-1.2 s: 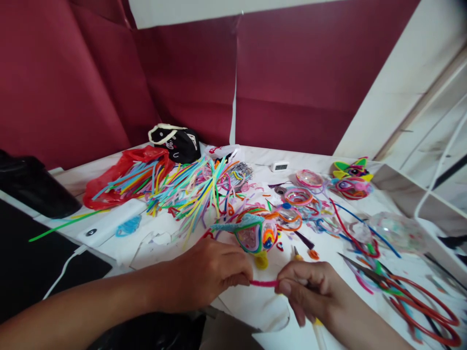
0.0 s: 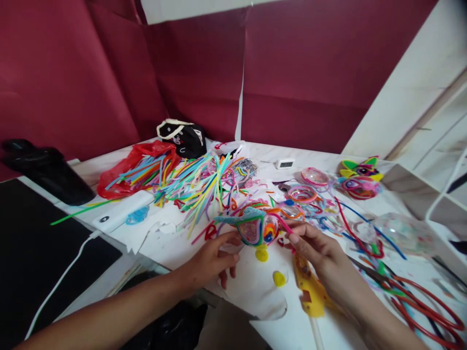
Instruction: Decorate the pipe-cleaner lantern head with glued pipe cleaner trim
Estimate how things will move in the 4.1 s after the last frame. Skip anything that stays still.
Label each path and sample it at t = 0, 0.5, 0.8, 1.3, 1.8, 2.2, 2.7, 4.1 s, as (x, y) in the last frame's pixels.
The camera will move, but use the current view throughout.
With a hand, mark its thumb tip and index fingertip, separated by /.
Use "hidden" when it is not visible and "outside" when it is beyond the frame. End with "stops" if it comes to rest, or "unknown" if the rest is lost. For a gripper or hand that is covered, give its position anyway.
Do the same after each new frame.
pink pipe cleaner: (285, 227) (276, 226) (264, 233) (284, 236) (295, 239) (286, 246) (276, 239) (269, 235)
multicolored pipe-cleaner lantern head: (256, 227) (252, 225) (250, 223) (264, 218) (276, 220) stops
left hand: (243, 258)/(242, 239) (244, 247)/(236, 232) (249, 249)/(245, 230) (253, 240)/(250, 220) (262, 230)/(253, 219) (264, 231)/(255, 216) (263, 232)/(257, 222) (260, 231)/(251, 222)
right hand: (288, 233)/(289, 244) (284, 235)/(282, 247) (278, 245)/(269, 246) (296, 246)/(290, 255) (307, 254)/(298, 261) (298, 262)/(291, 265) (300, 256)/(290, 253) (289, 243)/(282, 240)

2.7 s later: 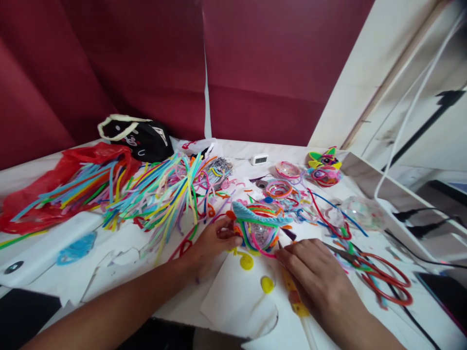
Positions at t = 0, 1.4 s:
right hand: (289, 266)/(277, 262) (275, 251)/(268, 247)

